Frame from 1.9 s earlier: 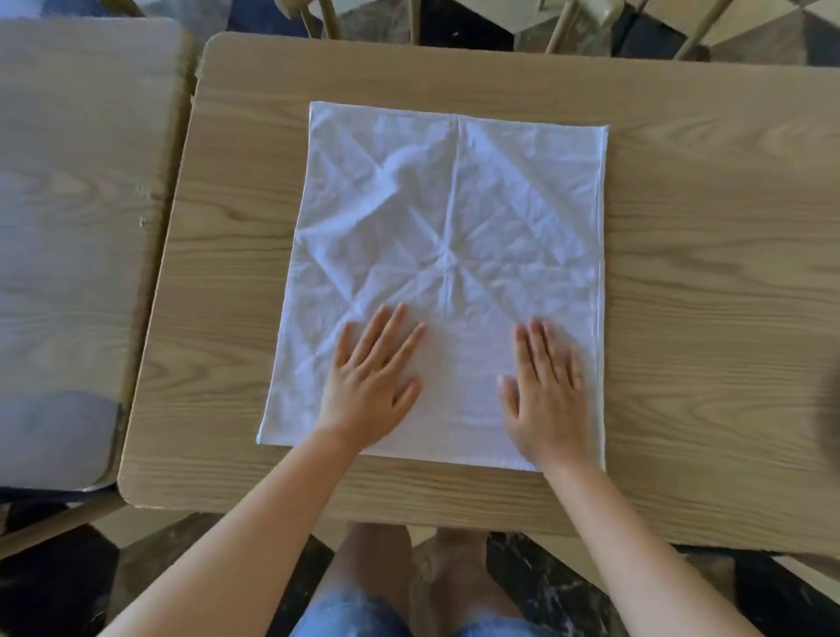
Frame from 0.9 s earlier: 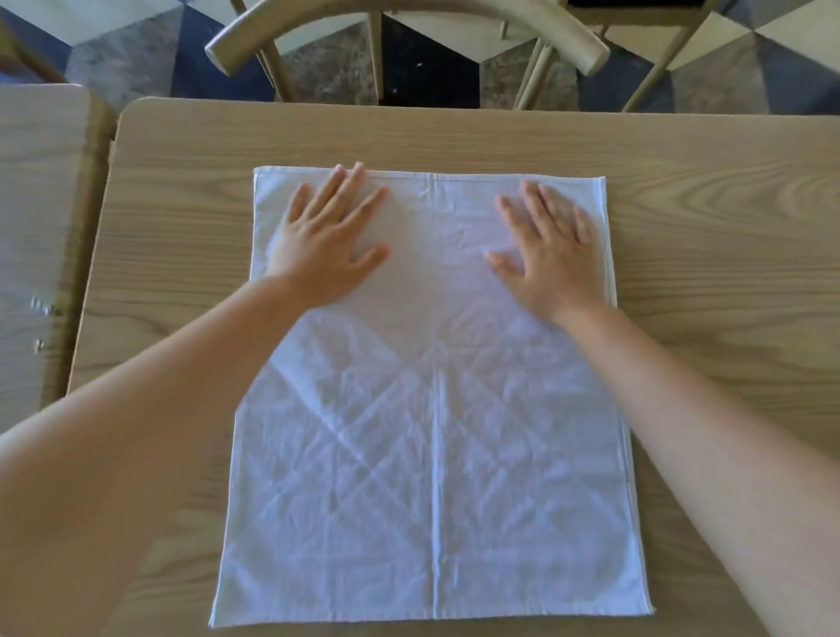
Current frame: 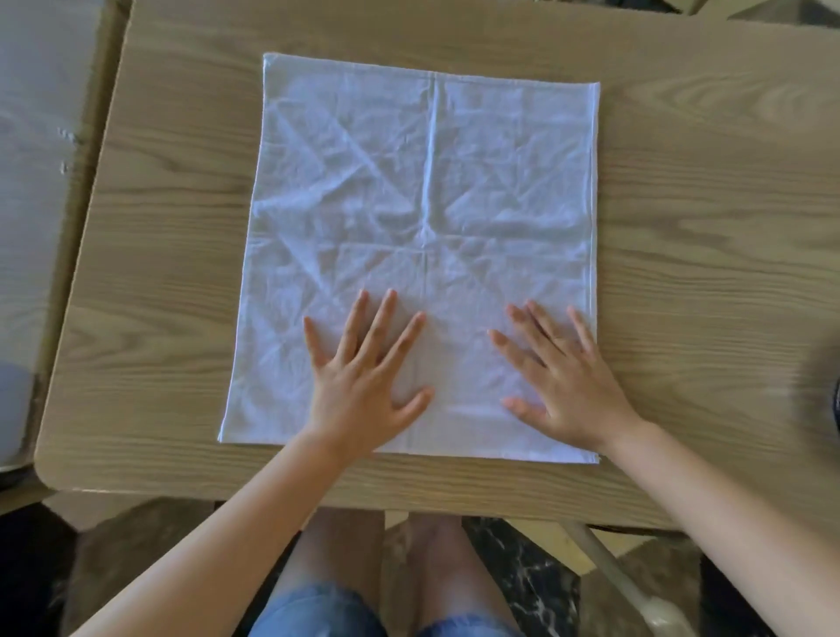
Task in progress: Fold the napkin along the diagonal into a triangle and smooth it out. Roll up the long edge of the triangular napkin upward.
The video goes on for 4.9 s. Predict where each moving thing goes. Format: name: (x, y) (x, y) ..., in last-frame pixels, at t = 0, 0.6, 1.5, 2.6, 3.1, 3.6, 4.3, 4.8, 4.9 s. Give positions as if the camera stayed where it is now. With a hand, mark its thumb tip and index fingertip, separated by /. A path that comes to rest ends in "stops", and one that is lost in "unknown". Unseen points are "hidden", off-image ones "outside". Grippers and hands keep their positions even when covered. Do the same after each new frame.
white cloth napkin: (424, 252) (425, 260) (348, 202) (354, 175) (379, 184) (380, 204) (369, 206) (378, 198) (377, 198)
left hand: (426, 388)/(416, 314) (419, 422)/(396, 344) (254, 273)/(253, 284) (276, 353)/(269, 301) (286, 364)/(274, 313) (374, 172)/(389, 124) (322, 148)/(285, 84) (351, 83)/(349, 32) (350, 85)/(351, 43)
right hand: (499, 395)/(491, 327) (576, 425)/(545, 411) (328, 51)/(329, 62) (279, 326)/(264, 267) (439, 230)/(456, 170) (391, 198)/(405, 150) (543, 161)/(581, 112) (538, 97)/(529, 41) (536, 90)/(526, 57)

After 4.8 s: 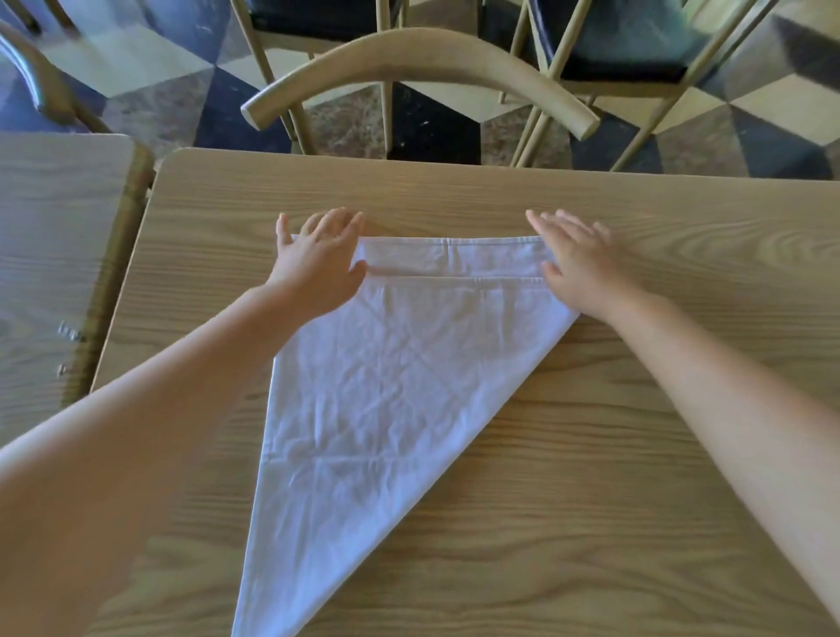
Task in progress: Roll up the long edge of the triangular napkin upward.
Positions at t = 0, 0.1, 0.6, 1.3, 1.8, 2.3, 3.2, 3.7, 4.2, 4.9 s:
white cloth napkin: (394, 361) (393, 359) (386, 384) (396, 393) (396, 388) (394, 387) (456, 551) (455, 583) (422, 559) (398, 543)
left hand: (364, 256)/(360, 209) (363, 257)/(361, 217) (329, 283)/(340, 287) (445, 324)/(449, 274) (366, 288)/(331, 245) (368, 281)/(299, 241) (493, 433)/(461, 344) (453, 471)/(424, 407) (459, 471)/(405, 395) (438, 462)/(417, 407)
right hand: (547, 257)/(533, 209) (545, 251)/(530, 220) (590, 276)/(576, 279) (470, 305)/(471, 257) (580, 279)/(591, 237) (595, 284)/(592, 277) (738, 610)/(776, 610) outside (457, 397)/(455, 396) (422, 361)/(428, 364)

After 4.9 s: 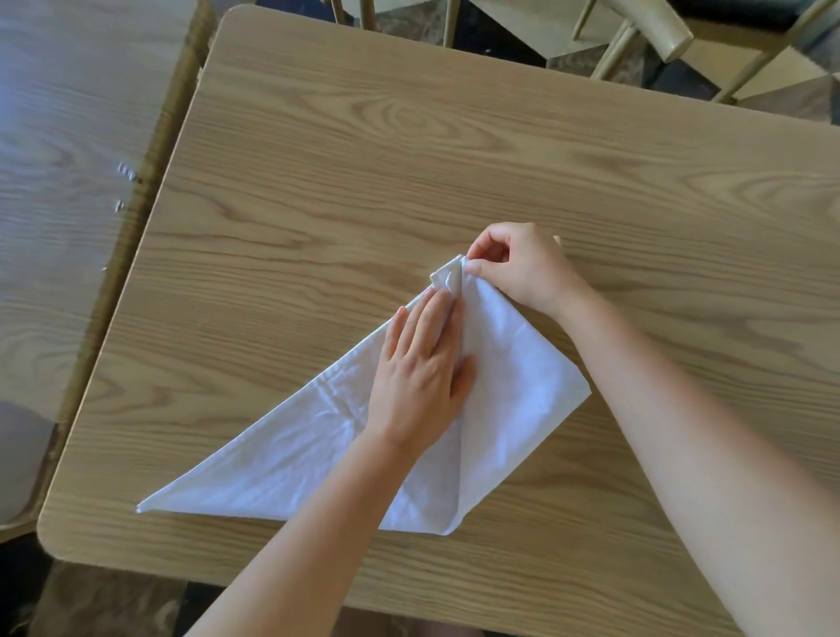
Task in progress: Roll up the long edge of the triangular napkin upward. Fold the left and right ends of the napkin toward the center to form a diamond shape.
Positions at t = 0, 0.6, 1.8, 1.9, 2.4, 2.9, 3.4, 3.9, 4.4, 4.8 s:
white cloth napkin: (413, 420) (413, 420) (427, 424) (426, 430) (439, 408) (430, 409) (420, 445) (453, 430) (458, 395) (451, 395)
left hand: (463, 355)/(451, 301) (461, 349)/(466, 299) (489, 368)/(472, 296) (477, 376)/(463, 304) (293, 469)/(267, 407) (202, 494)/(173, 474) (245, 464)/(268, 460) (354, 405)/(374, 374) (438, 406)/(427, 348) (424, 373)/(410, 321)
right hand: (463, 257)/(469, 260) (489, 357)/(500, 297) (477, 580)/(457, 516) (480, 534)/(463, 476) (365, 429)/(365, 368) (364, 431)/(364, 369) (267, 504)/(284, 442) (453, 344)/(462, 369) (455, 270)/(465, 274) (435, 316)/(427, 267)

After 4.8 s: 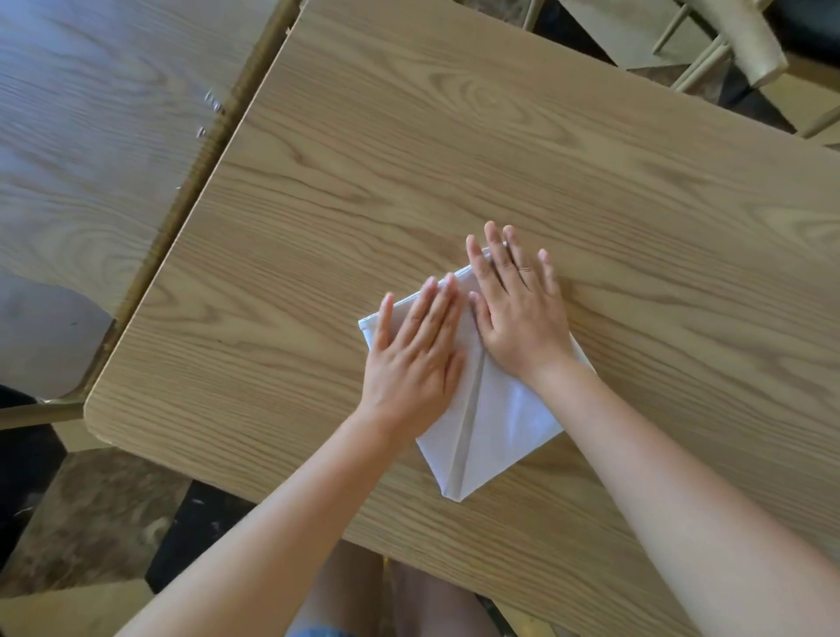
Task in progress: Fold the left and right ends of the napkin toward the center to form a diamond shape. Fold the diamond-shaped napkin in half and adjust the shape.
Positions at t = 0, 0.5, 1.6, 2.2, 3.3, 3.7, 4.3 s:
white cloth napkin: (475, 368) (471, 369) (484, 367) (479, 378) (554, 349) (540, 350) (524, 416)
left hand: (454, 341)/(450, 290) (450, 366)/(428, 303) (447, 291)/(439, 258) (434, 289)/(439, 292) (486, 408)/(492, 368) (530, 453)/(533, 354) (505, 526)/(522, 424)
right hand: (475, 290)/(475, 243) (476, 290)/(476, 238) (558, 282)/(569, 252) (537, 307)/(540, 307) (567, 454)/(582, 405) (542, 394)/(560, 341) (534, 465)/(547, 411)

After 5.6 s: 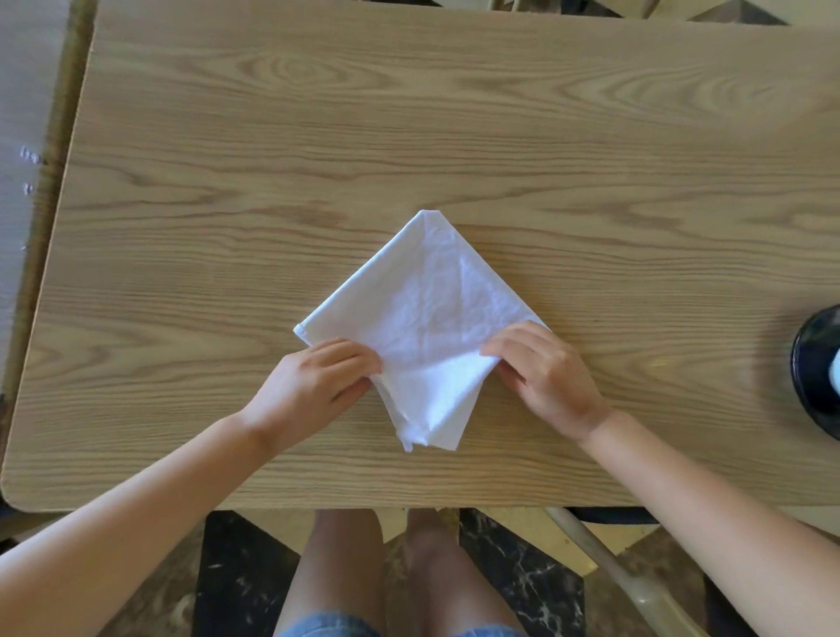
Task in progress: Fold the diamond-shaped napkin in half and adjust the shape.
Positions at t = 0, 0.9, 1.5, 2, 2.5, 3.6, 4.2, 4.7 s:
white cloth napkin: (428, 328) (432, 280) (437, 269) (439, 270) (435, 269) (440, 273) (405, 254) (394, 270)
left hand: (369, 375)/(377, 372) (384, 288)/(380, 277) (372, 263)/(366, 269) (430, 278)/(433, 230) (380, 293)/(378, 244) (425, 211)/(439, 247) (417, 204)/(408, 215) (396, 203)/(400, 209)
right hand: (501, 349)/(489, 350) (498, 295)/(490, 285) (507, 269)/(501, 263) (453, 271)/(448, 227) (483, 285)/(480, 241) (530, 279)/(538, 274) (374, 276)/(364, 274) (322, 307)/(327, 304)

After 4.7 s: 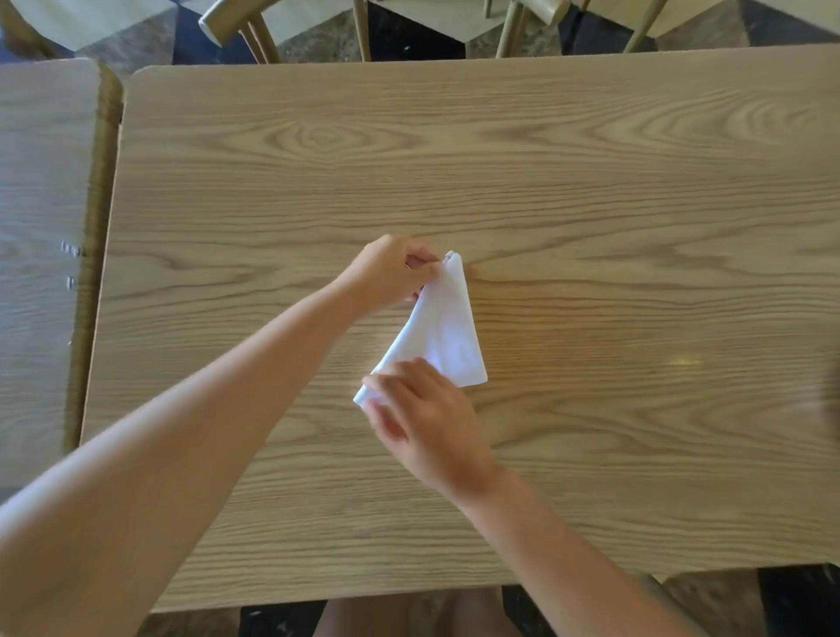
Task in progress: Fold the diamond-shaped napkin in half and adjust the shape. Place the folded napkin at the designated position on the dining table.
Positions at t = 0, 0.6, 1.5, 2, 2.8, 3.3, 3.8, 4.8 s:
white cloth napkin: (440, 339) (438, 346) (430, 351) (450, 342) (464, 357) (546, 409) outside outside
left hand: (434, 267)/(437, 272) (408, 360)/(399, 312) (409, 421)/(404, 365) (414, 320)/(424, 332) (457, 351)/(463, 338) (517, 402)/(517, 388) outside outside
right hand: (374, 389)/(376, 383) (432, 321)/(424, 274) (430, 338)/(422, 279) (469, 377)/(492, 334) (494, 360)/(491, 360) (604, 422)/(615, 428) outside outside

